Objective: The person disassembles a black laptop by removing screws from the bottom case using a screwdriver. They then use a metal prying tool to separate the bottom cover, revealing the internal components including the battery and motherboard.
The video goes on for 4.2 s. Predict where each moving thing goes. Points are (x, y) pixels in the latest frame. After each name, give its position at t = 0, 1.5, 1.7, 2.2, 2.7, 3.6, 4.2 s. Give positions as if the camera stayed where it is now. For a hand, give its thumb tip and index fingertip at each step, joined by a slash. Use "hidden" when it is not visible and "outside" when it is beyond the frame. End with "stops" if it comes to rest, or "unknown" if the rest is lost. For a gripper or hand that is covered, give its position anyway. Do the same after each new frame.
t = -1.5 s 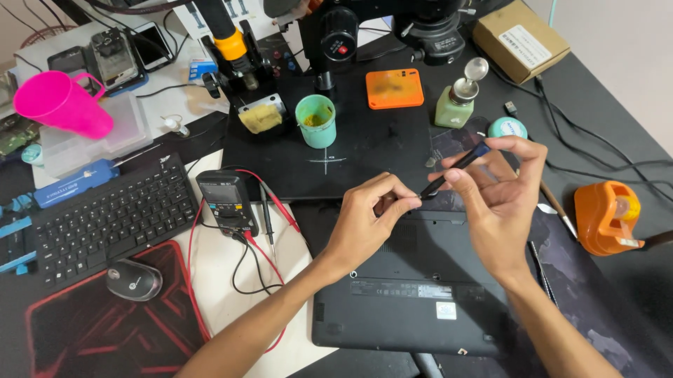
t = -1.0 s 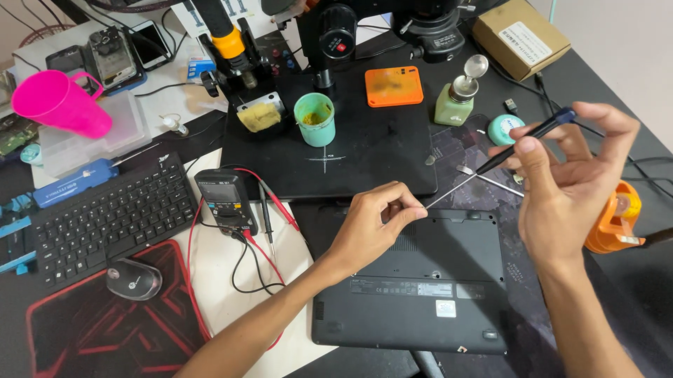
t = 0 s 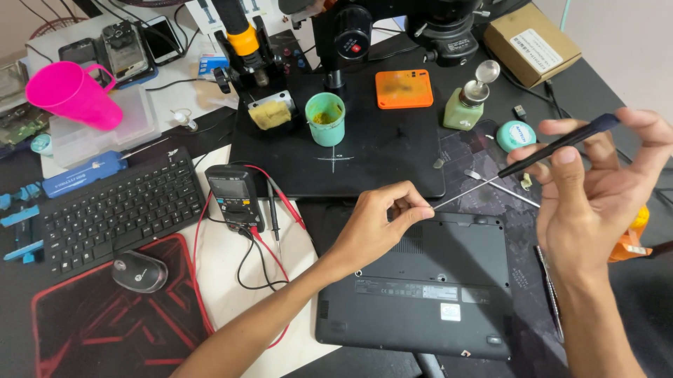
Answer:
black screwdriver with blue cap: (527, 162) (349, 176) (339, 179) (334, 172) (336, 174) (340, 176) (344, 176)
left hand: (431, 213)/(424, 213) (323, 188)/(324, 187) (331, 202)/(333, 197) (336, 212)/(335, 204) stops
right hand: (562, 152)/(618, 127) (361, 174)/(373, 153) (342, 176)/(359, 152) (336, 159)/(344, 144) (330, 178)/(346, 154) (338, 180)/(350, 156) (346, 176)/(358, 150)

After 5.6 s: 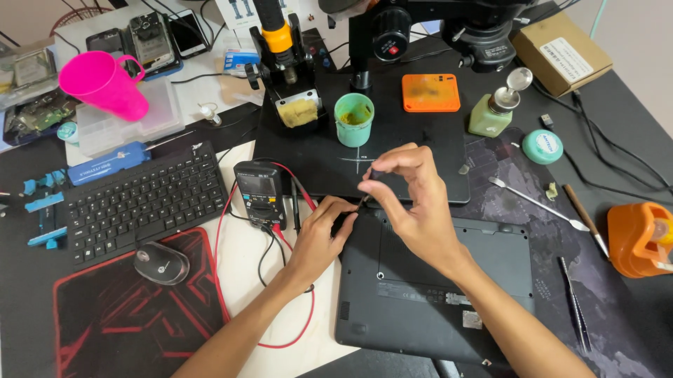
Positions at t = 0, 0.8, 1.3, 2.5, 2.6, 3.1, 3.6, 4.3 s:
black screwdriver with blue cap: (370, 183) (383, 173) (411, 153) (379, 180) (399, 167) (596, 185) (595, 199) (585, 199)
left hand: (354, 217)/(352, 208) (352, 214)/(351, 207) (342, 202)/(340, 196) (370, 219)/(355, 200) (376, 226)/(361, 199) (475, 232)/(471, 209) (508, 241)/(510, 221) (497, 239)/(489, 222)
right hand: (366, 187)/(384, 165) (397, 165)/(414, 136) (438, 141)/(472, 117) (400, 165)/(421, 136) (420, 154)/(448, 124) (622, 172)/outside (613, 190)/(663, 175) (588, 191)/(650, 184)

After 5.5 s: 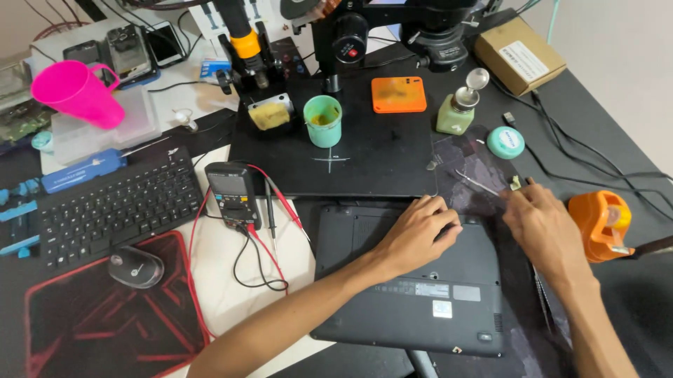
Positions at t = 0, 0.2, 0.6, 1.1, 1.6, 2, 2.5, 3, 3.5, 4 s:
metal prying tool: (496, 193) (494, 192) (488, 188) (473, 186) (488, 180) (481, 180) (465, 174) stops
left hand: (458, 230)/(453, 228) (453, 227)/(450, 225) (453, 235)/(452, 224) (453, 237)/(450, 226) (451, 237)/(448, 224) (453, 238)/(448, 228) (454, 239)/(447, 229) (453, 236)/(446, 229) (435, 235)/(447, 217) (429, 225)/(440, 212)
right hand: (510, 209)/(507, 192) (522, 197)/(525, 187) (483, 201)/(484, 186) (472, 205)/(466, 190) (482, 197)/(481, 184) (478, 200)/(472, 191) (464, 189)/(453, 180) (463, 186)/(452, 178) (463, 184)/(457, 178) (465, 190)/(458, 184)

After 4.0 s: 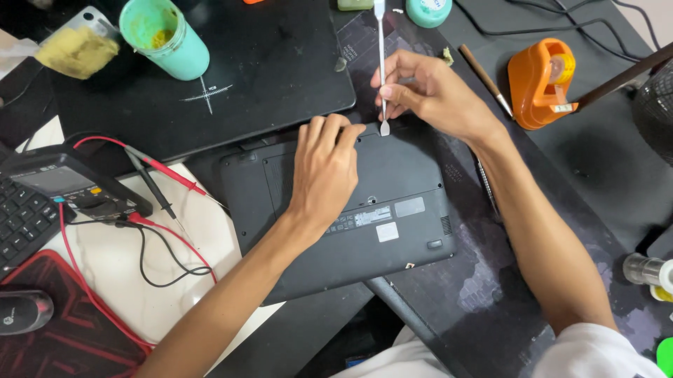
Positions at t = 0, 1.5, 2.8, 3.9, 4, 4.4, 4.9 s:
black laptop: (339, 211) (344, 222) (349, 234) stops
black screwdriver with blue cap: hidden hidden (507, 50) (382, 135) (376, 135) (376, 126) (386, 136)
metal prying tool: (382, 65) (426, 101) (406, 129) stops
left hand: (353, 147)/(362, 129) (359, 205)/(329, 151) (352, 187)/(327, 139) (364, 169)/(356, 158) stops
right hand: (386, 91)/(377, 85) (432, 118)/(439, 100) (516, 40)/outside (382, 125)/(427, 88) (373, 126)/(408, 90) (393, 109)/(415, 82) (402, 124)/(434, 101)

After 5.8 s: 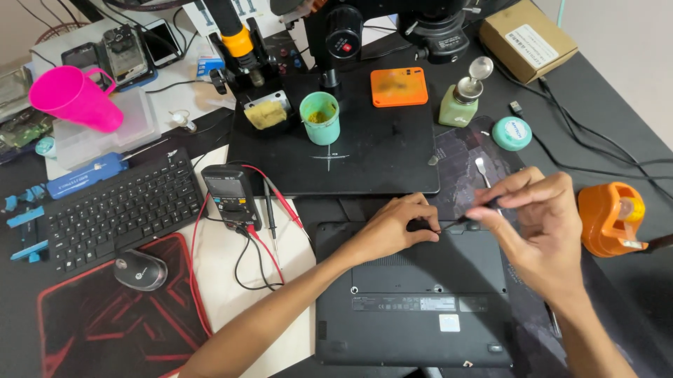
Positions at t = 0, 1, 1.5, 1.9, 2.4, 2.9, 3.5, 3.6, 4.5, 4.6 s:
black screwdriver with blue cap: (469, 216) (469, 212) (468, 207) (468, 198) (484, 192) (480, 191) (472, 196) (468, 200) (558, 217) (561, 225)
left hand: (438, 241)/(432, 228) (438, 241)/(433, 228) (437, 241)/(432, 229) (436, 241)/(432, 229) (435, 237)/(428, 226) (443, 224)/(428, 217) (445, 223)/(432, 216) (446, 222)/(434, 216) (419, 274)/(412, 212) (415, 275)/(409, 215)
right hand: (479, 212)/(513, 196) (473, 221)/(502, 200) (482, 212)/(502, 190) (470, 212)/(495, 181) (500, 191)/(541, 160) (494, 187)/(535, 158) (483, 192)/(523, 157) (481, 193)/(519, 158) (540, 195)/(542, 169) (535, 202)/(535, 178)

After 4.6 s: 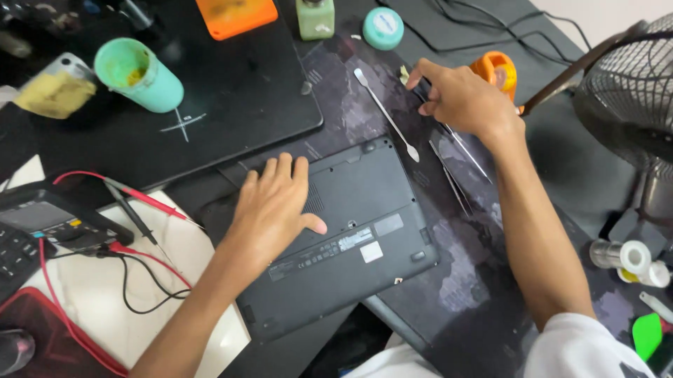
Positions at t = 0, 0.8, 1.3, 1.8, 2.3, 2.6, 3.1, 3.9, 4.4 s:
black laptop: (322, 237) (326, 237) (319, 232) (323, 240) (309, 234) (281, 213) (301, 230) (323, 242) (323, 242)
black screwdriver with blue cap: (447, 126) (447, 150) (447, 150) (447, 150) (447, 150) (447, 150) (447, 150) hidden hidden
metal prying tool: (386, 114) (386, 114) (386, 114) (386, 114) (386, 114) (396, 96) (415, 70) (359, 100) (351, 108)
left hand: (324, 228)/(298, 166) (320, 233)/(295, 178) (307, 194)/(294, 178) (307, 166)/(275, 189) (300, 171)/(289, 171) (263, 146)/(257, 149) (291, 157)/(282, 161) (325, 181)/(312, 168) (348, 183)/(331, 153)
right hand: (421, 108)/(415, 82) (419, 102)/(416, 80) (410, 108)/(403, 94) (398, 127)/(385, 102) (406, 124)/(378, 99) (408, 118)/(404, 102) (412, 72)/(416, 60) (361, 116)/(353, 104) (354, 119)/(344, 114)

